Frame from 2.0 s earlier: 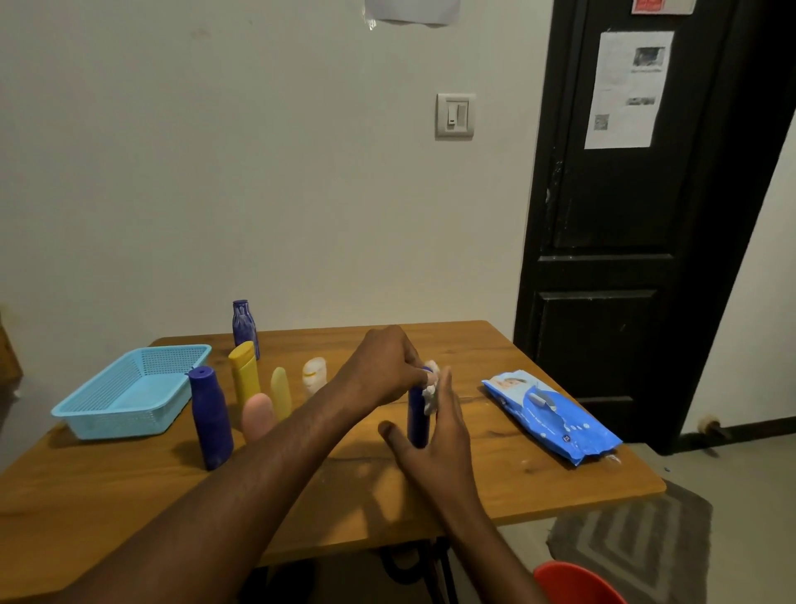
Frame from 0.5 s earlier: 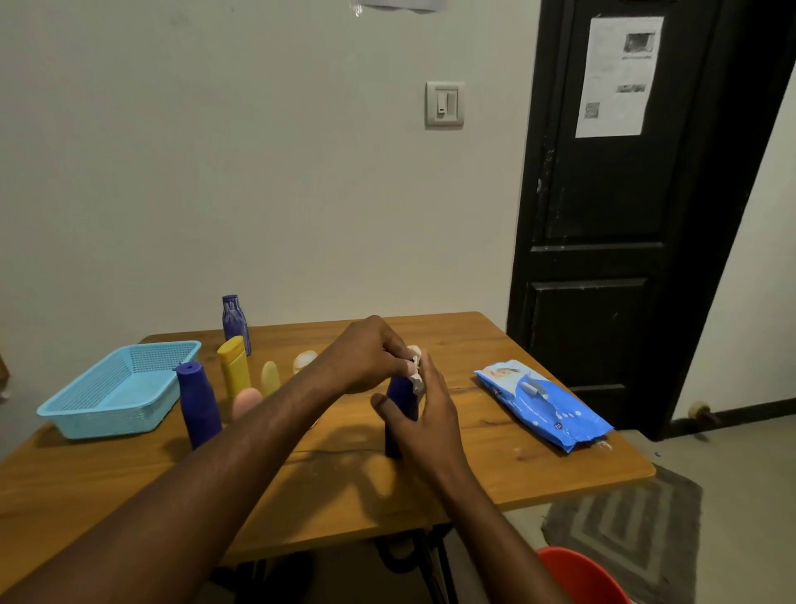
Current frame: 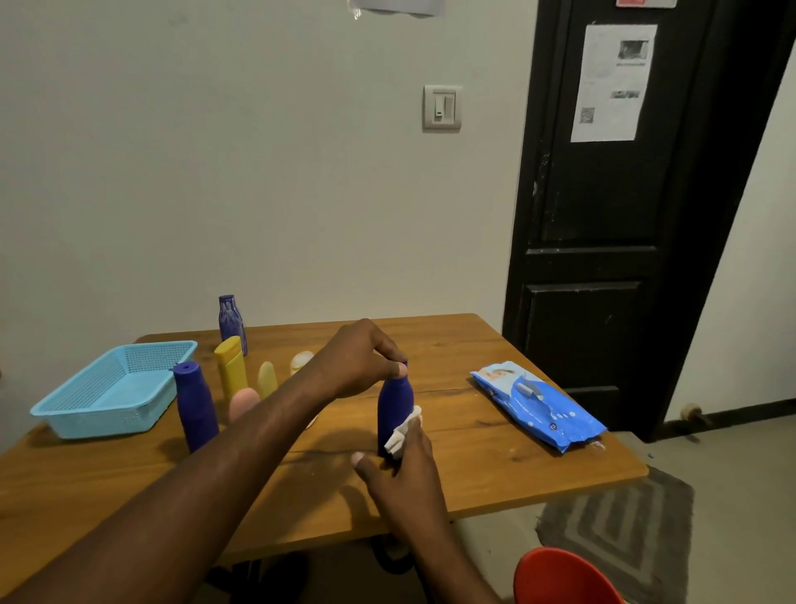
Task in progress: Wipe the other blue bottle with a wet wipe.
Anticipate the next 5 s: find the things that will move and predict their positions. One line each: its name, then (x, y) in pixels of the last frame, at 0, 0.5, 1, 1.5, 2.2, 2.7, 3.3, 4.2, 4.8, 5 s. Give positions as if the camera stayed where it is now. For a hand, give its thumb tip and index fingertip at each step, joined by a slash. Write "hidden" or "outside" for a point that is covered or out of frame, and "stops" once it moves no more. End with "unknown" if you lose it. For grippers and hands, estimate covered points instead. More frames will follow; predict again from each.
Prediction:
dark blue bottle: (394, 410) (393, 410) (392, 401) (386, 404) (390, 417) (392, 411) (379, 398) (375, 416) (380, 425) (381, 423)
white wet wipe: (403, 432) (415, 421) (402, 416) (388, 412) (402, 447) (392, 434) (379, 417) (384, 415) (392, 449) (393, 452)
left hand: (402, 367)/(408, 358) (391, 368)/(409, 358) (401, 367)/(409, 360) (400, 367)/(403, 363) (398, 369)/(401, 363) (397, 368)/(403, 363) (393, 372)/(394, 365) (390, 382)/(395, 373) stops
right hand: (352, 451)/(414, 401) (383, 451)/(413, 395) (360, 409)/(400, 351) (343, 450)/(413, 382) (351, 471)/(399, 411) (349, 462)/(378, 402) (325, 443)/(400, 380) (333, 443)/(407, 380) (357, 474)/(400, 409) (375, 462)/(390, 417)

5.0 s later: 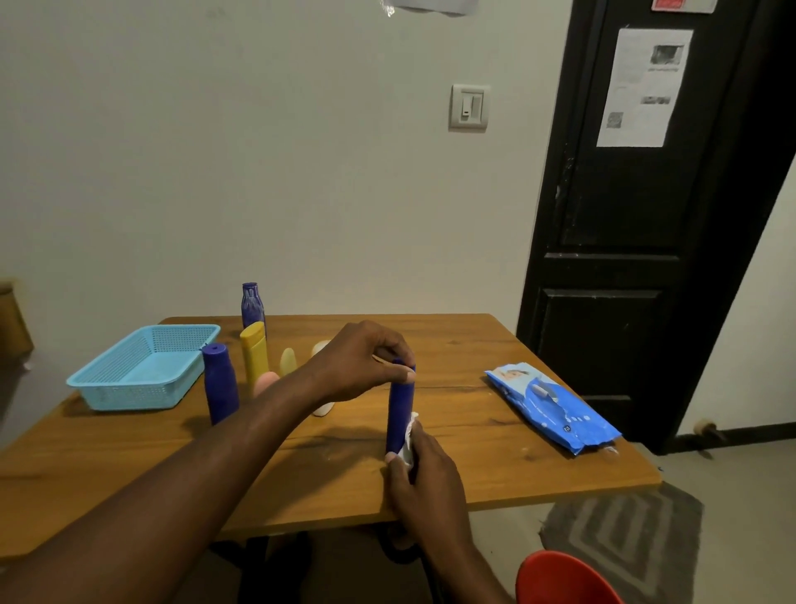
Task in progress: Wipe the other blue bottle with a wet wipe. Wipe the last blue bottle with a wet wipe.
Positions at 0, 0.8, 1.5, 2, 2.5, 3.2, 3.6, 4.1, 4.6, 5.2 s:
dark blue bottle: (399, 412) (313, 402) (308, 401) (307, 400) (305, 405) (304, 403) (305, 395) (304, 402) (304, 402) (306, 387)
white wet wipe: (409, 442) (338, 410) (340, 427) (303, 447) (328, 434) (322, 431) (286, 426) (333, 415) (352, 388) (335, 309)
left hand: (410, 373)/(412, 361) (328, 360)/(333, 343) (315, 363)/(324, 343) (313, 360)/(318, 345) (312, 361)/(317, 347) (309, 360)/(317, 345) (311, 360)/(317, 344) (309, 361)/(317, 344) (316, 354)/(320, 342) (273, 294)/(269, 292)
right hand: (391, 450)/(407, 409) (319, 417)/(330, 389) (341, 425)/(326, 426) (296, 450)/(308, 452) (330, 430)/(331, 430) (323, 431)/(321, 425) (281, 446)/(285, 437) (336, 427)/(331, 416) (358, 389)/(361, 372) (348, 311)/(334, 294)

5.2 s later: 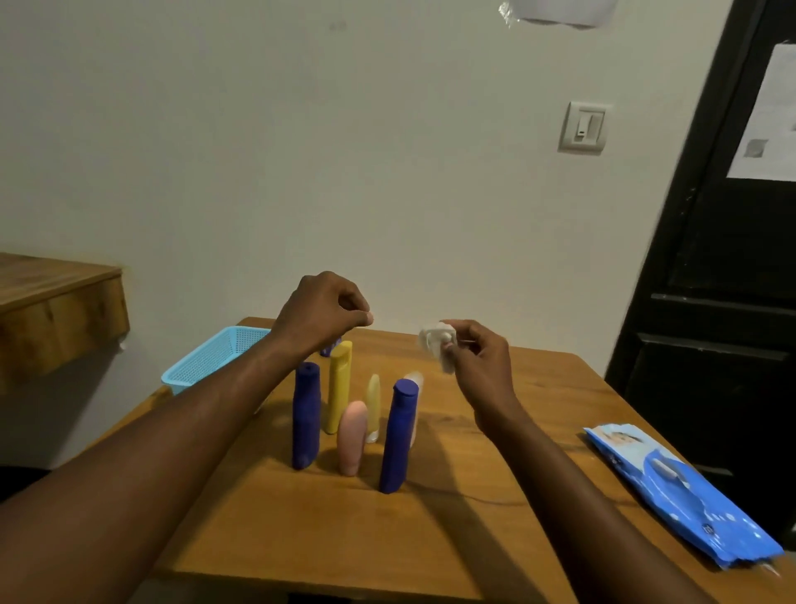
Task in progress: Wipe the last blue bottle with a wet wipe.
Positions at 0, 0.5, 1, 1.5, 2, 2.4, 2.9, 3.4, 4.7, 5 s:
small blue bottle: (328, 347) (336, 314) (335, 318) (391, 277) (556, 428) (574, 500) (562, 505) (563, 465) (580, 480) (579, 487)
white wet wipe: (437, 341) (384, 320) (377, 324) (425, 293) (542, 383) (544, 448) (535, 455) (536, 443) hidden (504, 514)
left hand: (371, 316)/(367, 313) (338, 297)/(329, 291) (339, 301)/(334, 296) (399, 252)/(390, 243) (536, 365)/(519, 357) (564, 428)/(528, 412) (541, 411)/(529, 406) (546, 414)/(537, 427) stops
right hand: (448, 344)/(438, 324) (390, 316)/(384, 314) (384, 319)/(378, 316) (437, 292)/(429, 285) (546, 374)/(541, 363) (539, 456)/(547, 416) (537, 455)/(533, 425) (491, 448)/(541, 412) (478, 458)/(515, 417) (454, 521)/(531, 475)

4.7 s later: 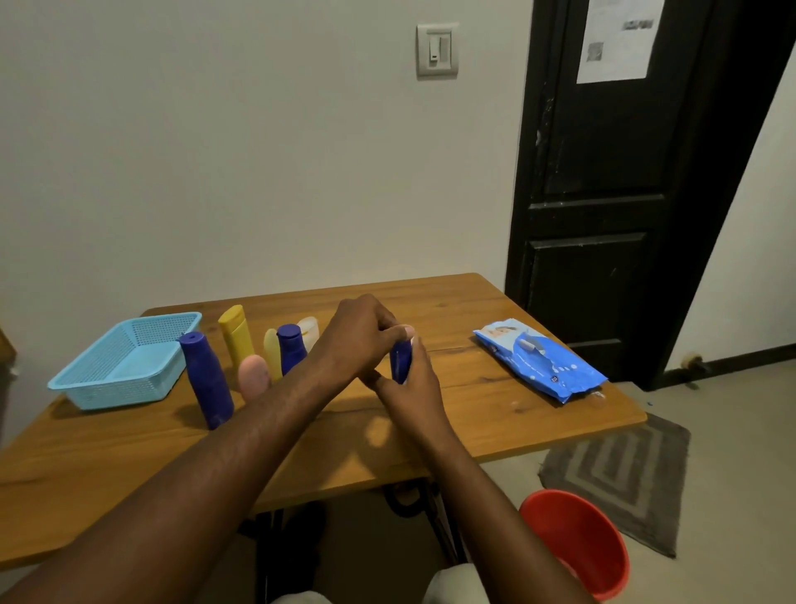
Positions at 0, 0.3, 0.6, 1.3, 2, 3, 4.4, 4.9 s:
white wet wipe: hidden (395, 412) (415, 362) (397, 366) (403, 400) (424, 375) (407, 381) (399, 392)
left hand: (410, 326)/(408, 335) (412, 325)/(405, 338) (413, 324)/(403, 339) (418, 321)/(403, 332) (420, 321)/(392, 338) (407, 324)/(407, 323) (410, 315)/(397, 315) (405, 315)/(389, 318)
right hand: (361, 374)/(392, 334) (351, 429)/(416, 377) (349, 395)/(414, 353) (352, 396)/(414, 335) (365, 411)/(416, 359) (408, 391)/(408, 360) (387, 406)/(408, 358) (390, 407)/(404, 369)

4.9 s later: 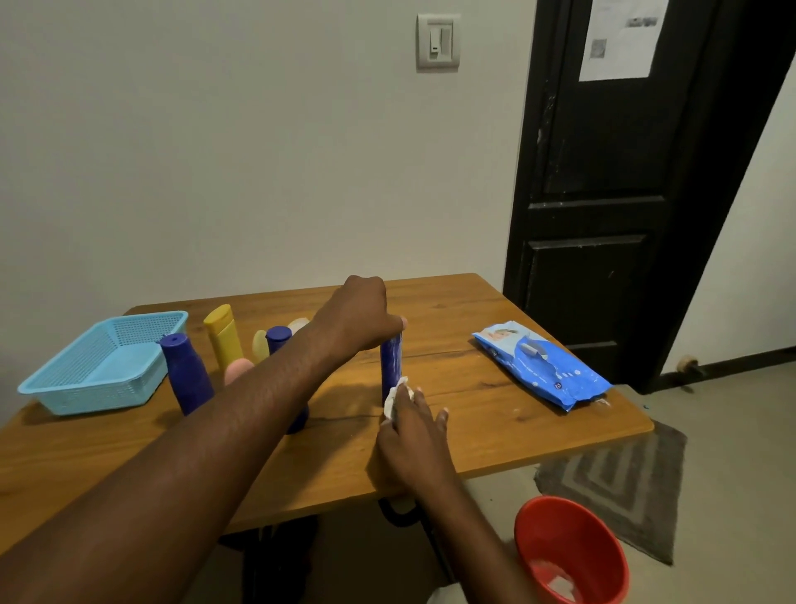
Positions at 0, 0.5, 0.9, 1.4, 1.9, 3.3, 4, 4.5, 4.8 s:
small blue bottle: (391, 364) (387, 364) (385, 367) (383, 367) (386, 364) (384, 353) (384, 379) (386, 366) (388, 354)
white wet wipe: (396, 399) (396, 390) (403, 377) (402, 369) (403, 361) (398, 331) (387, 339) (384, 359) (385, 377)
right hand: (386, 415)/(401, 374) (398, 394)/(390, 378) (402, 389)/(385, 378) (369, 410)/(403, 355) (366, 403)/(400, 348) (346, 375)/(404, 317) (383, 359)/(387, 336) (384, 379)/(380, 356) (386, 390)/(380, 376)

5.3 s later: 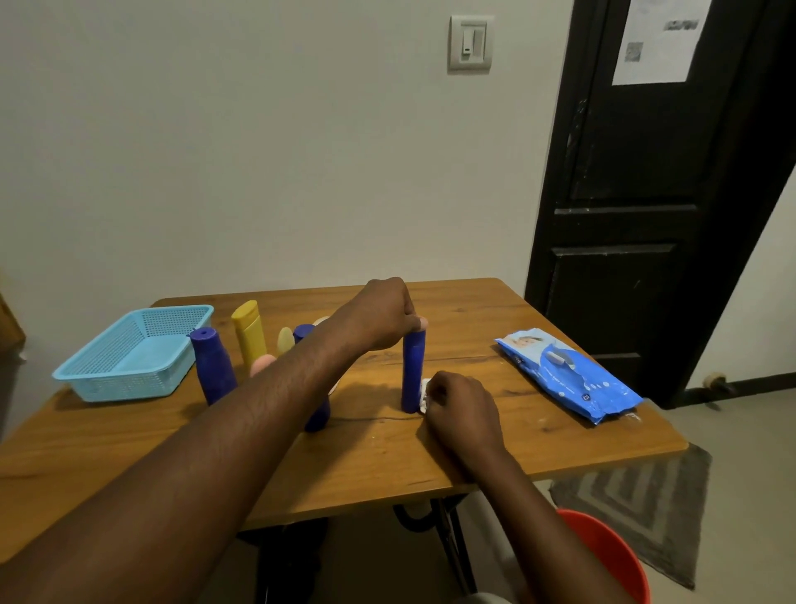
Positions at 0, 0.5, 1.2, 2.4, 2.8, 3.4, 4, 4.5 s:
white wet wipe: (425, 395) (427, 371) (426, 352) (438, 327) (419, 317) (419, 405) (427, 402) (431, 409)
left hand: (425, 321)/(415, 322) (430, 327)/(415, 327) (402, 332)/(422, 316) (420, 337)/(421, 312) (425, 341)/(418, 303) (426, 325)/(415, 321) (429, 330)/(415, 321) (434, 334)/(413, 323)
right hand: (424, 397)/(423, 393) (433, 367)/(428, 351) (423, 350)/(413, 340) (443, 340)/(436, 313) (442, 332)/(414, 321) (418, 412)/(412, 402) (415, 430)/(411, 408) (429, 405)/(426, 380)

